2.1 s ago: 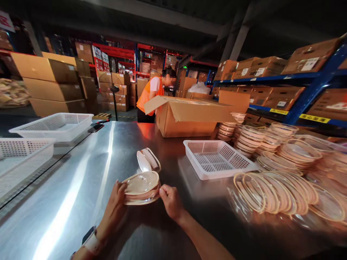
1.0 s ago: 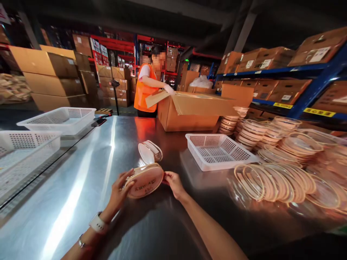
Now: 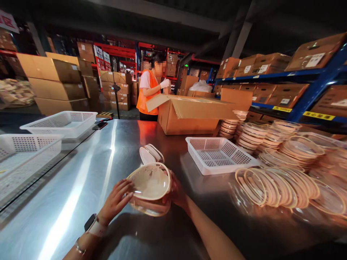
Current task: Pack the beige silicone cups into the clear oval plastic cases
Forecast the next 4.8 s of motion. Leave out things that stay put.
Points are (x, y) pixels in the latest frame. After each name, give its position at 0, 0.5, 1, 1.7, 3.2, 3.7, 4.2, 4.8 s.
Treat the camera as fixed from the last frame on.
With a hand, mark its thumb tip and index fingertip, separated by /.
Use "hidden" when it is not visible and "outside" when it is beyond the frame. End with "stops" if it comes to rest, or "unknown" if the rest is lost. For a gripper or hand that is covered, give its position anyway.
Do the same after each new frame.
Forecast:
clear oval plastic case with beige trim: (150, 188) (146, 185) (139, 187) (140, 184) (97, 174) stops
beige silicone cup: hidden hidden hidden hidden (130, 180) (139, 185) stops
beige silicone cup: hidden hidden hidden hidden (140, 189) (158, 177) (154, 179) hidden
left hand: (125, 192)/(133, 187) (125, 192)/(137, 193) (124, 188)/(131, 189) (119, 183)/(130, 181) (137, 183)/(135, 184) (138, 185)/(137, 186) unknown

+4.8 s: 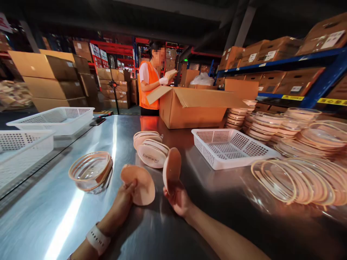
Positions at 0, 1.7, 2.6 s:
clear oval plastic case with beige trim: (91, 171) hidden (145, 172)
beige silicone cup: (139, 184) (235, 152) (235, 152)

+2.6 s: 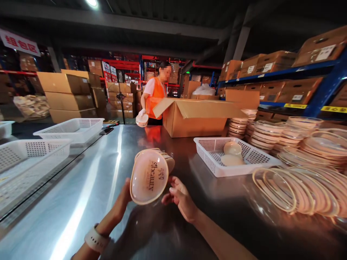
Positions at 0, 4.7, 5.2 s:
clear oval plastic case with beige trim: (149, 176) outside outside
right hand: (168, 188)/(165, 183) outside outside

